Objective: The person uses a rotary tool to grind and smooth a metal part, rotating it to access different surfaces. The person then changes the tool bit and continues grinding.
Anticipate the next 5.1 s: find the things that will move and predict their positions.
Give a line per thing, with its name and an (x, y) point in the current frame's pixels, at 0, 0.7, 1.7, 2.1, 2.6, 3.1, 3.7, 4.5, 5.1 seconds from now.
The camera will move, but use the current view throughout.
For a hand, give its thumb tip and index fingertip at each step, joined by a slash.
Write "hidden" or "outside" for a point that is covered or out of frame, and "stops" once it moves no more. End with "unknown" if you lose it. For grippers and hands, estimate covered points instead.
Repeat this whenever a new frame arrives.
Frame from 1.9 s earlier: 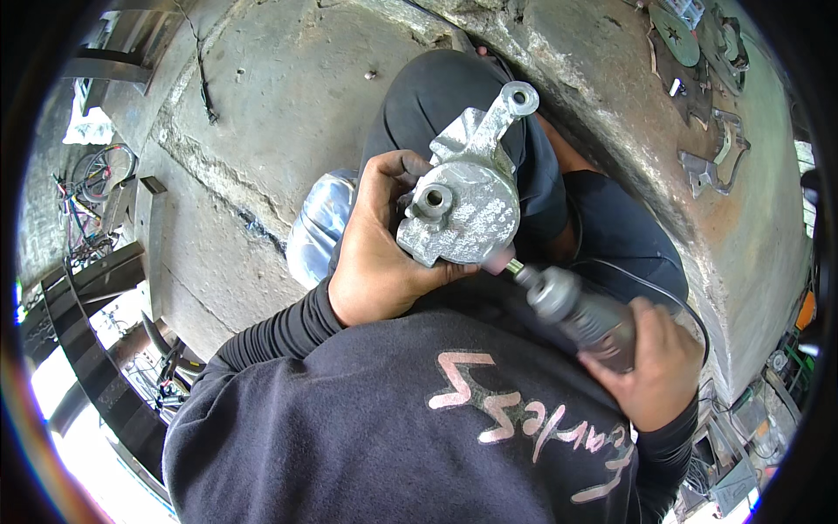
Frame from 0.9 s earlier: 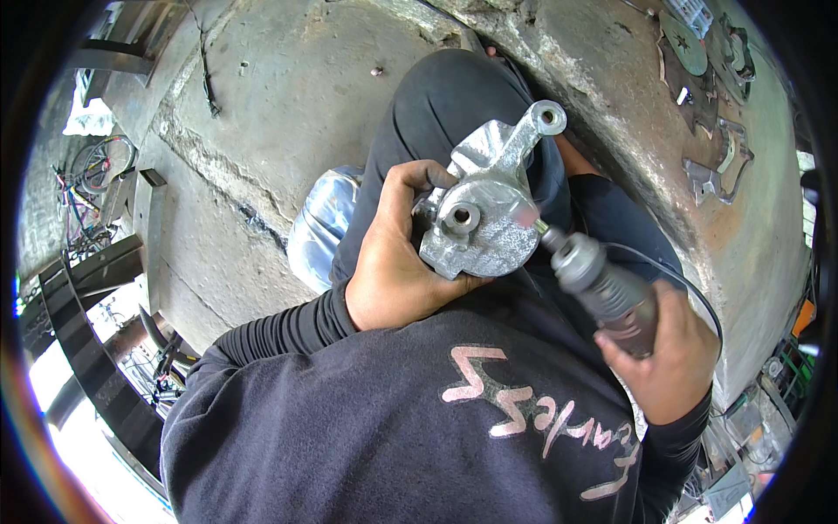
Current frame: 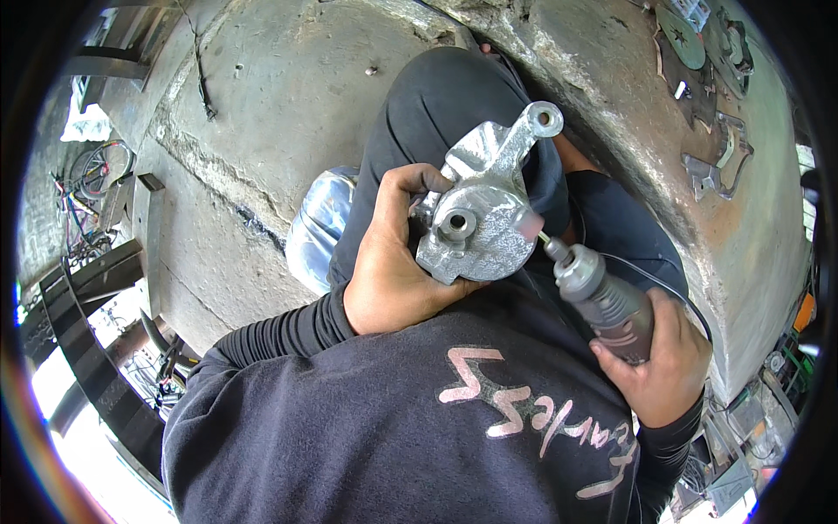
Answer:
silver metal brake caliper: (483, 210) (484, 210) (486, 210) (488, 212) (474, 198) (470, 196) (452, 184) (429, 180) (434, 191)
grey corded rotary tool with pink grinding bit: (608, 303) (595, 318) (590, 329) (596, 325) (591, 330) (600, 314) (660, 211) (646, 218) (639, 236)
left hand: (492, 282)/(442, 182) (489, 275)/(439, 179) (486, 276)/(438, 173) (491, 277)/(444, 179) (481, 278)/(430, 170) (478, 277)/(429, 167) (473, 278)/(413, 148) (455, 210)/(392, 170) (464, 279)/(391, 166)
right hand: (597, 356)/(645, 298) (596, 366)/(638, 304) (602, 367)/(647, 305) (608, 361)/(656, 301) (597, 366)/(640, 305) (604, 353)/(651, 292) (641, 265)/(632, 184) (620, 273)/(616, 204) (607, 291)/(615, 232)

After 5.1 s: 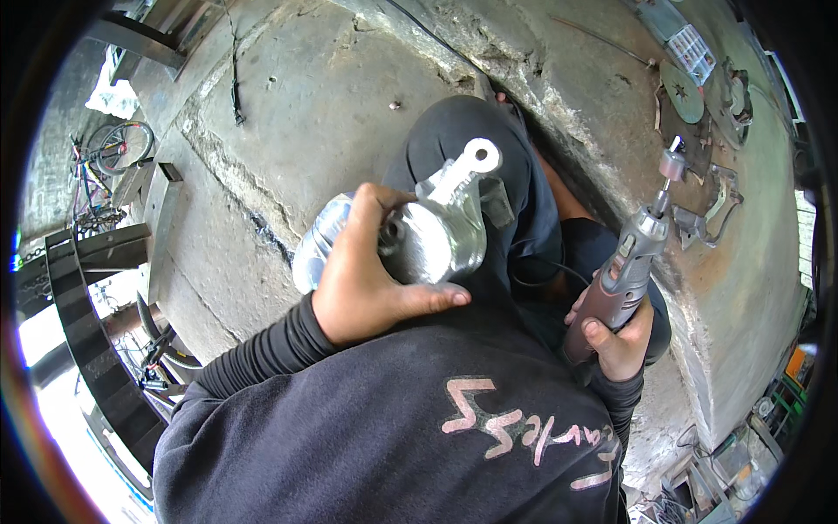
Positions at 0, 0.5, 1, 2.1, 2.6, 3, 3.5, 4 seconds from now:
silver metal brake caliper: (441, 224) (463, 213) (476, 201) (435, 236) (521, 196) (625, 90) (613, 88) (623, 95)
grey corded rotary tool with pink grinding bit: (619, 278) (646, 287) (633, 292) (556, 258) (657, 288) (654, 333) (664, 330) (655, 287)
left hand: (458, 303)/(407, 198) (461, 276)/(444, 174) (444, 263)/(478, 243) (426, 177)/(422, 166) (486, 115)/(489, 103) (601, 6)/(609, 28) (585, 27)/(595, 40) (594, 33)/(607, 53)
right hand: (585, 325)/(600, 274) (611, 337)/(618, 274) (607, 328)/(608, 280) (552, 325)/(515, 240) (667, 318)/(651, 255) (688, 338)/(648, 307) (690, 333)/(653, 308) (678, 305)/(638, 266)

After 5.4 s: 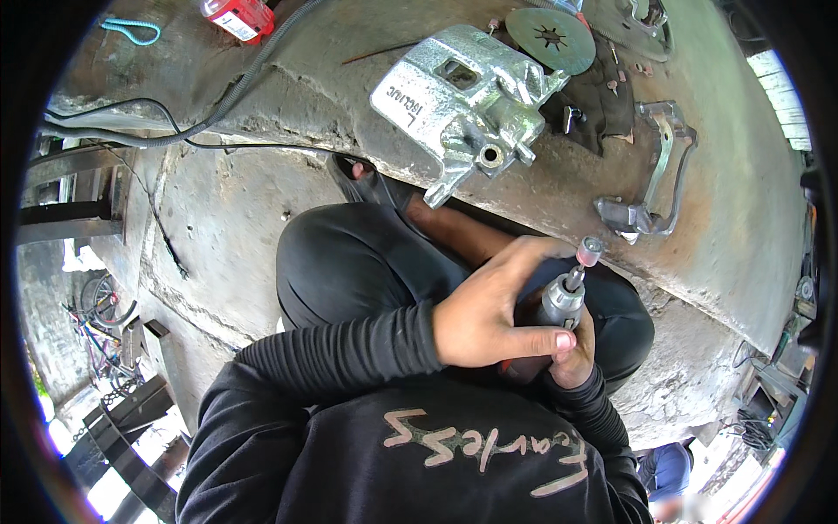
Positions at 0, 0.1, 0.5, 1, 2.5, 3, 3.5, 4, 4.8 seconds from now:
silver metal brake caliper: (466, 105) (466, 105) (466, 105) (466, 105) (495, 101) (504, 96) (504, 95) (504, 95) (491, 101)
grey corded rotary tool with pink grinding bit: (549, 318) (551, 316) (559, 312) (554, 310) (636, 150) (610, 152) (607, 158) (608, 157) (609, 172)
left hand: (555, 348)/(561, 250) (553, 357)/(572, 255) (543, 381)/(565, 272) (541, 375)/(564, 267) (460, 39)/(483, 31) (459, 38)/(482, 25) (457, 36)/(479, 27) (457, 35)/(476, 29) unknown
right hand: (558, 353)/(535, 279) (560, 352)/(536, 281) (576, 333)/(545, 284) (563, 357)/(558, 275) (666, 198)/(653, 116) (643, 201)/(625, 122) (642, 208)/(621, 125) (640, 209)/(621, 123) (643, 219)/(625, 130)

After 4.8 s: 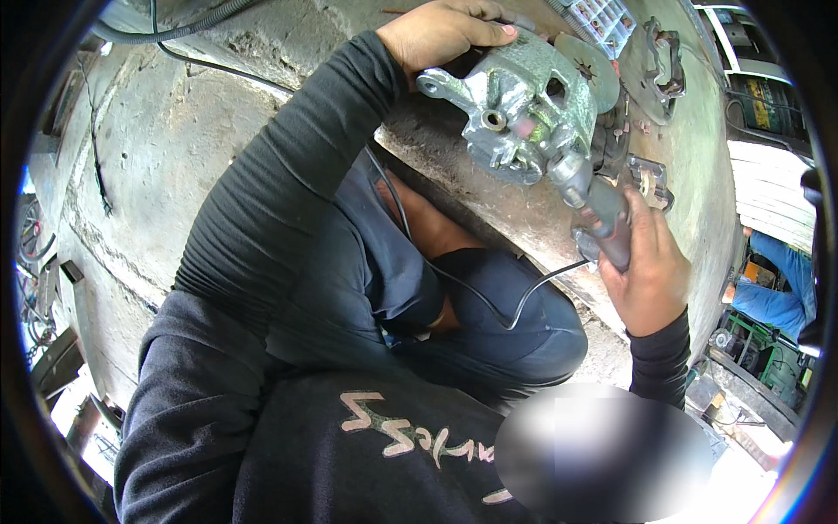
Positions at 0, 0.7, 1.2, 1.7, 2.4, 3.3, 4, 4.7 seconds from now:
silver metal brake caliper: (513, 108) (501, 110) (506, 108) (524, 109) (528, 109) stops
grey corded rotary tool with pink grinding bit: (598, 210) (570, 215) (576, 214) (591, 206) (597, 202) (600, 207) (605, 214) (606, 211)
right hand: (612, 256)/(630, 183) (580, 260)/(606, 189) (580, 265)/(606, 190) (596, 263)/(623, 183) (598, 265)/(627, 182) (602, 266)/(629, 186) (615, 275)/(635, 191) (613, 278)/(634, 187)

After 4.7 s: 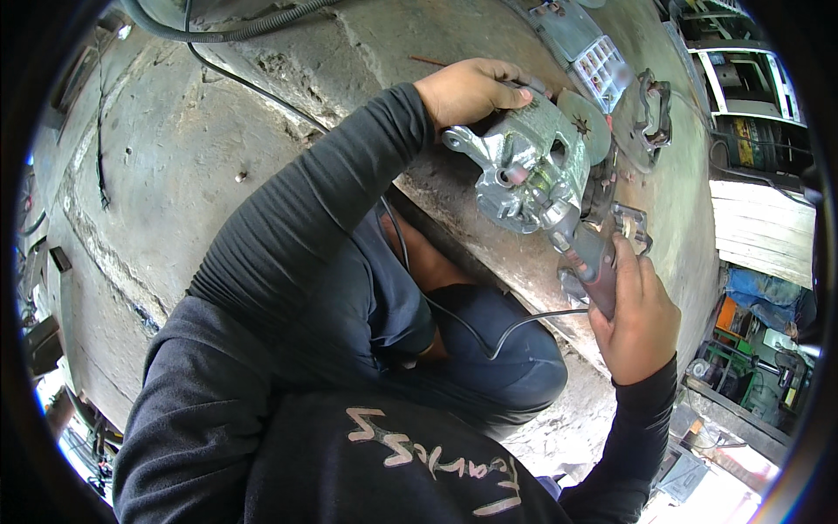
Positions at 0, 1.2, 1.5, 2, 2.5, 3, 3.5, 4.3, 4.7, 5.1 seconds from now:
grey corded rotary tool with pink grinding bit: (591, 255) (589, 254) (592, 247) (599, 249) (584, 256) (591, 254) (594, 272) (610, 250) (609, 249) (603, 261)
right hand: (594, 314)/(617, 236) (604, 309)/(617, 228) (615, 304)/(624, 221) (613, 301)/(632, 233) (599, 309)/(620, 245) (604, 306)/(626, 241) (604, 319)/(628, 259) (647, 297)/(651, 226) (633, 302)/(646, 233) (631, 307)/(644, 241)

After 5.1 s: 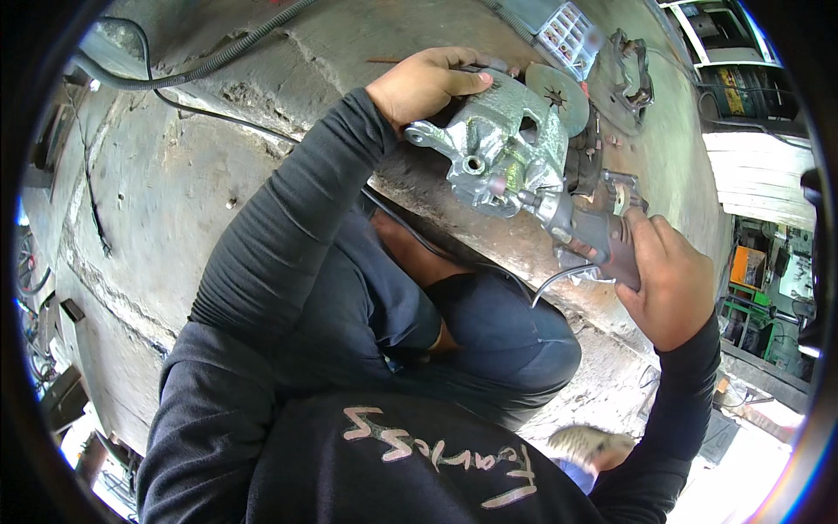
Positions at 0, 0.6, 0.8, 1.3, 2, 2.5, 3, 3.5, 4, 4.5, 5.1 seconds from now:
grey corded rotary tool with pink grinding bit: (596, 233) (580, 249) (568, 254) (570, 256) (578, 248) (590, 239) (590, 238) (589, 239) (594, 238) (600, 237) (617, 248)
right hand: (632, 277)/(635, 207) (605, 290)/(615, 231) (586, 298)/(602, 236) (581, 299)/(603, 243) (583, 299)/(606, 242) (615, 291)/(630, 227) (618, 289)/(630, 224) (623, 290)/(632, 224) (628, 293)/(636, 221) (636, 293)/(644, 220) (643, 297)/(655, 235)

